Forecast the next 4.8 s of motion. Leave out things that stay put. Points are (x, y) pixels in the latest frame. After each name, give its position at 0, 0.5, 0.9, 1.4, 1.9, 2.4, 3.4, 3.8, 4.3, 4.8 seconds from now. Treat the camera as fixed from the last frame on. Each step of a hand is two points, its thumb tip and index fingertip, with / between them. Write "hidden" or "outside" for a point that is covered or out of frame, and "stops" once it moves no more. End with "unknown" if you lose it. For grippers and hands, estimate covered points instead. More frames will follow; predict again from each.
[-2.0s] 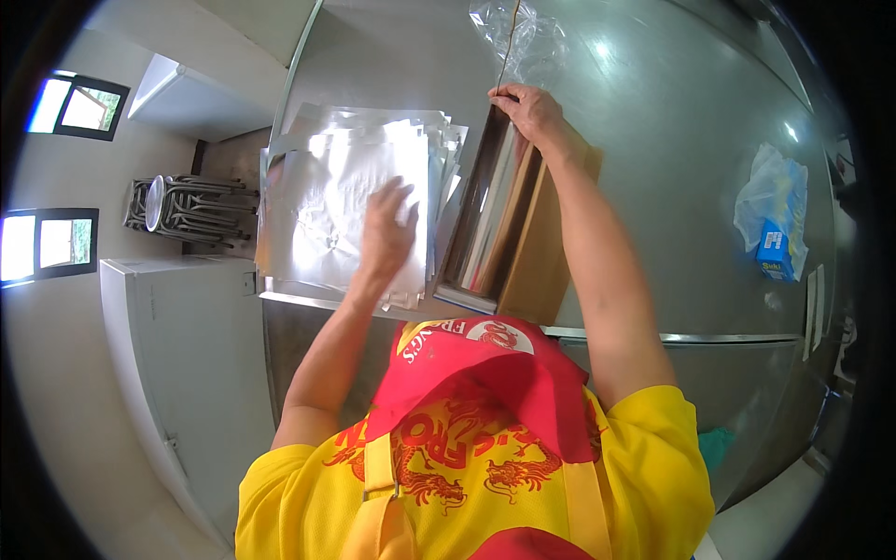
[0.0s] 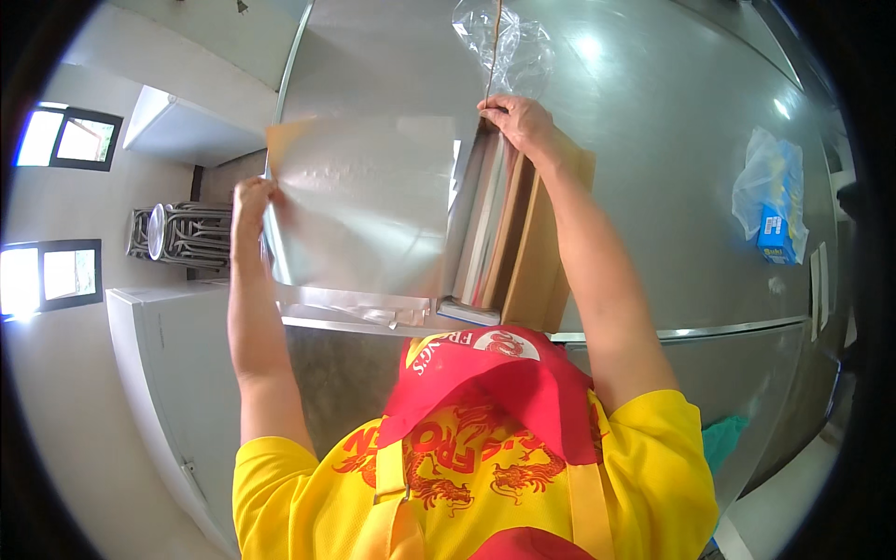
aluminum foil sheet: hidden hidden hidden (426, 173) (364, 171) (363, 204) (362, 208) hidden hidden hidden
aluminum foil sheet: hidden hidden hidden hidden hidden hidden (477, 213) (389, 166) (356, 169) (366, 218)
left hand: (274, 175)/(275, 182) (305, 199)/(301, 190) (486, 187)/(475, 178) (368, 114)/(369, 117) (249, 81)/(258, 90) (281, 192)/(280, 200) (468, 166)/(463, 163) (309, 84)/(313, 91) (248, 89)/(260, 101) (291, 207)/(288, 213)

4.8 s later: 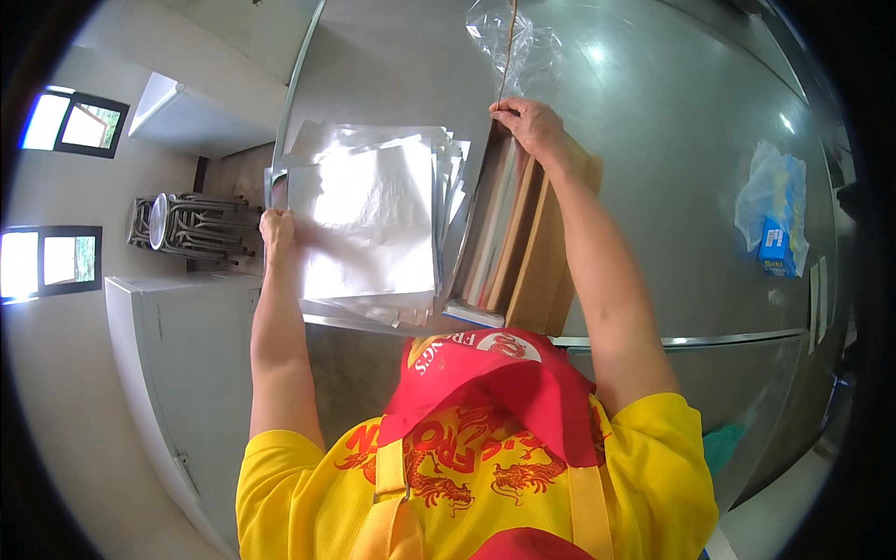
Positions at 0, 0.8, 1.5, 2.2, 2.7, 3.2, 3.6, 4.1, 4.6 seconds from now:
aluminum foil sheet: hidden hidden (395, 181) (349, 196) (354, 229) (369, 228) (369, 228) hidden hidden
aluminum foil sheet: hidden hidden hidden hidden hidden hidden (467, 195) (359, 168) (370, 226)
left hand: (289, 209)/(286, 214) (488, 185)/(477, 175) (320, 86)/(319, 90) (269, 158)/(268, 162) (281, 213)/(271, 215) (489, 188)/(477, 177) (431, 140)/(425, 141) (258, 72)/(262, 86) (288, 210)/(288, 210)

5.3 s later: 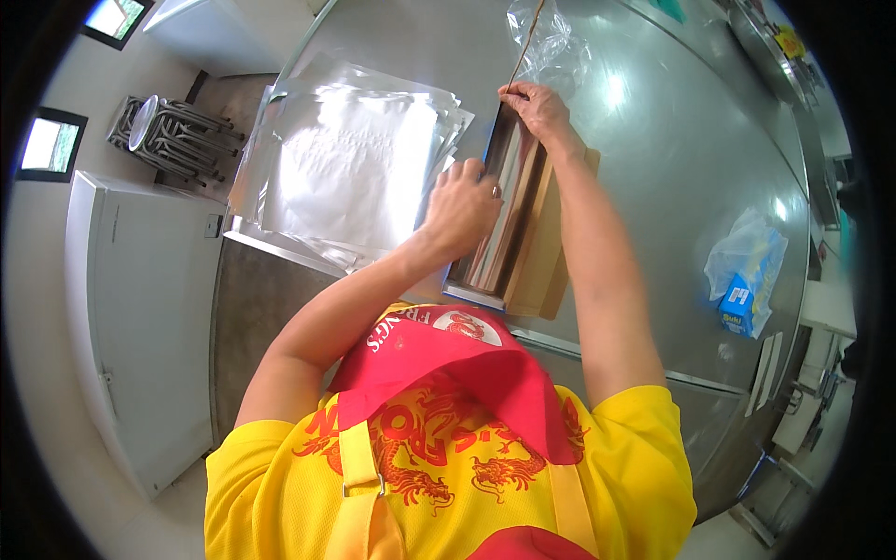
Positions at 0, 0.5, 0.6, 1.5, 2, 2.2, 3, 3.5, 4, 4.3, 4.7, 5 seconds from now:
aluminum foil sheet: hidden (465, 203) (456, 191) (350, 141) (331, 174) (350, 183) (348, 168) hidden hidden hidden hidden hidden
aluminum foil sheet: hidden hidden hidden hidden hidden hidden (477, 208) (382, 119) (337, 162) (339, 181) (354, 167) (354, 167)
left hand: (488, 196)/(481, 180) (471, 158)/(462, 156) (454, 138)/(446, 142) (271, 19)/(278, 30) (262, 137)/(261, 140) (269, 153)/(267, 156) (467, 149)/(462, 147) (306, 4)/(306, 18) (265, 128)/(259, 132) (268, 144)/(260, 145) (475, 184)/(468, 168) (457, 142)/(449, 140)

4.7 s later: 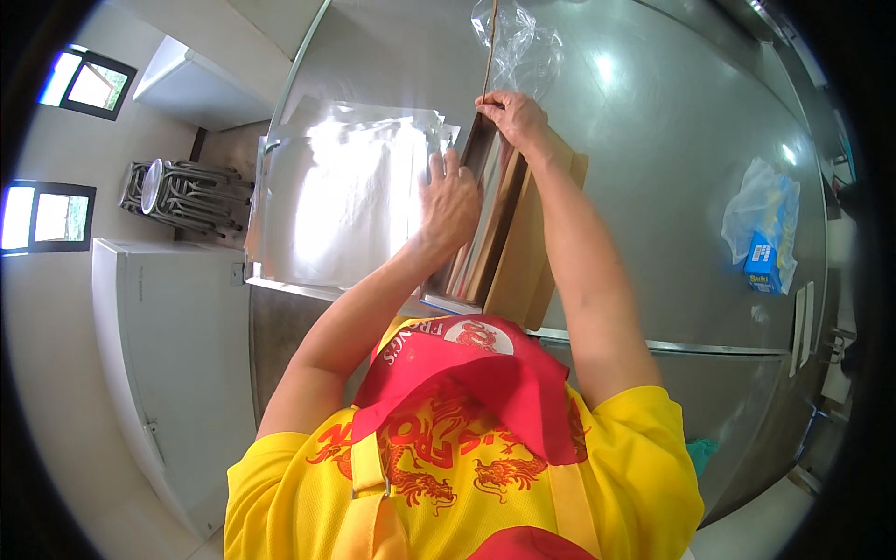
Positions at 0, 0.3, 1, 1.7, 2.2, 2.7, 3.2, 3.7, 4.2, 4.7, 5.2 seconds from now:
aluminum foil sheet: hidden (455, 203) (348, 166) (349, 209) (348, 202) hidden hidden hidden hidden hidden hidden
aluminum foil sheet: hidden hidden hidden hidden (455, 206) (372, 164) (350, 195) (336, 206) (336, 206) hidden hidden
aluminum foil sheet: hidden hidden hidden hidden hidden hidden hidden hidden (456, 213) (345, 161) (349, 205)
left hand: (471, 195)/(462, 181) (443, 158)/(436, 158) (256, 92)/(257, 103) (285, 191)/(274, 185) (470, 182)/(460, 177) (303, 84)/(306, 90) (276, 174)/(275, 178) (371, 180)/(368, 163) (449, 161)/(444, 157) (256, 67)/(262, 73) (264, 192)/(263, 195)

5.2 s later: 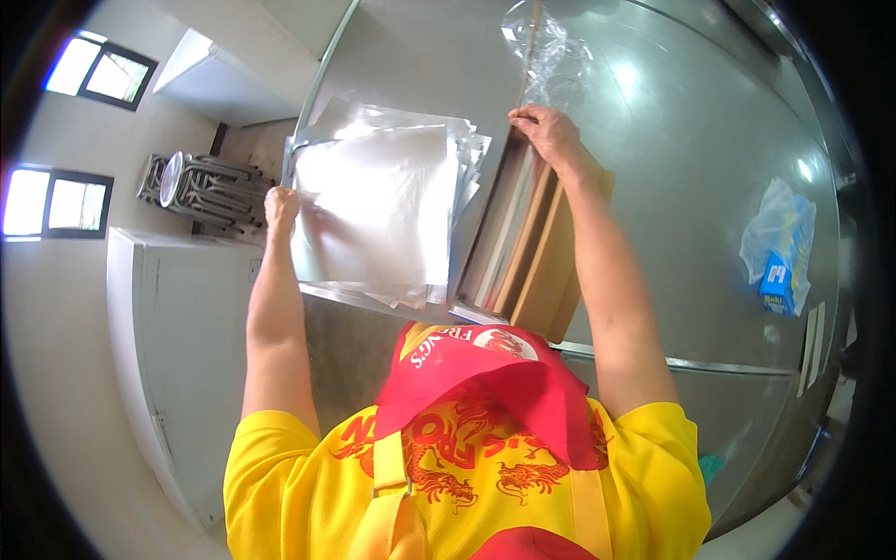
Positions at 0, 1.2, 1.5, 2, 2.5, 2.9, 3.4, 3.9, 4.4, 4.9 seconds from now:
aluminum foil sheet: (375, 207) (328, 256) hidden hidden hidden hidden hidden hidden hidden hidden
aluminum foil sheet: hidden (436, 179) (379, 167) (374, 205) (385, 207) (385, 207) hidden hidden hidden hidden
aluminum foil sheet: hidden hidden hidden hidden hidden (513, 206) (386, 157) (372, 205) (396, 211) (396, 211)
left hand: (290, 190)/(289, 194) (360, 99)/(362, 101) (275, 81)/(280, 93) (296, 188)/(290, 193) (507, 200)/(493, 188) (451, 151)/(449, 148) (281, 64)/(278, 78) (289, 193)/(288, 199) (485, 218)/(486, 200) (434, 153)/(430, 148)

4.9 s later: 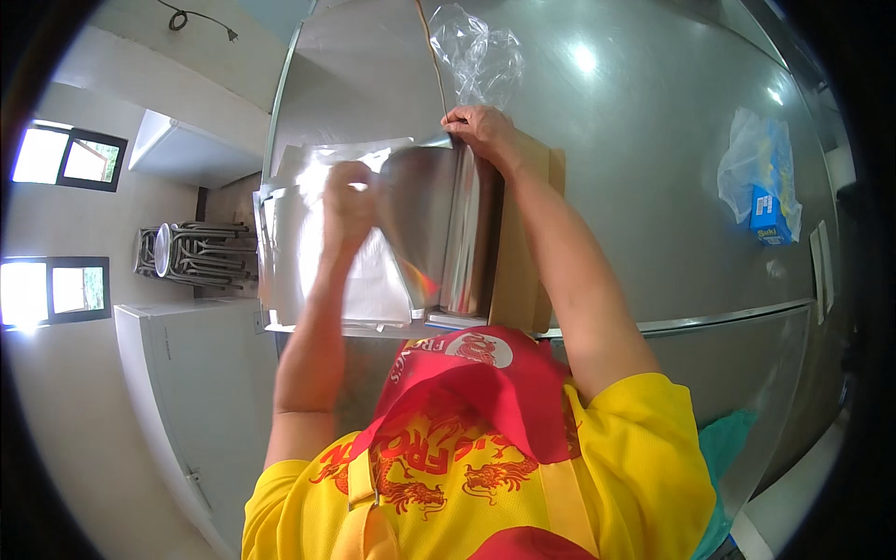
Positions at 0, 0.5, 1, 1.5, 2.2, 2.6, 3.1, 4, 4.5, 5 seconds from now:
aluminum foil sheet: (412, 217) (334, 197) (352, 241) (312, 259) (312, 259) hidden hidden hidden hidden hidden
aluminum foil sheet: hidden hidden hidden hidden (369, 198) (327, 194) (349, 243) (339, 232) hidden hidden
aluminum foil sheet: hidden hidden hidden hidden hidden hidden hidden (443, 225) (331, 199) (361, 224)
left hand: (378, 178)/(374, 174) (216, 148)/(222, 153) (282, 240)/(280, 247) (454, 219)/(446, 205) (294, 149)/(300, 149) (218, 145)/(224, 155) (276, 245)/(276, 250) (424, 187)/(424, 186) (226, 140)/(235, 148) (276, 216)/(280, 221)

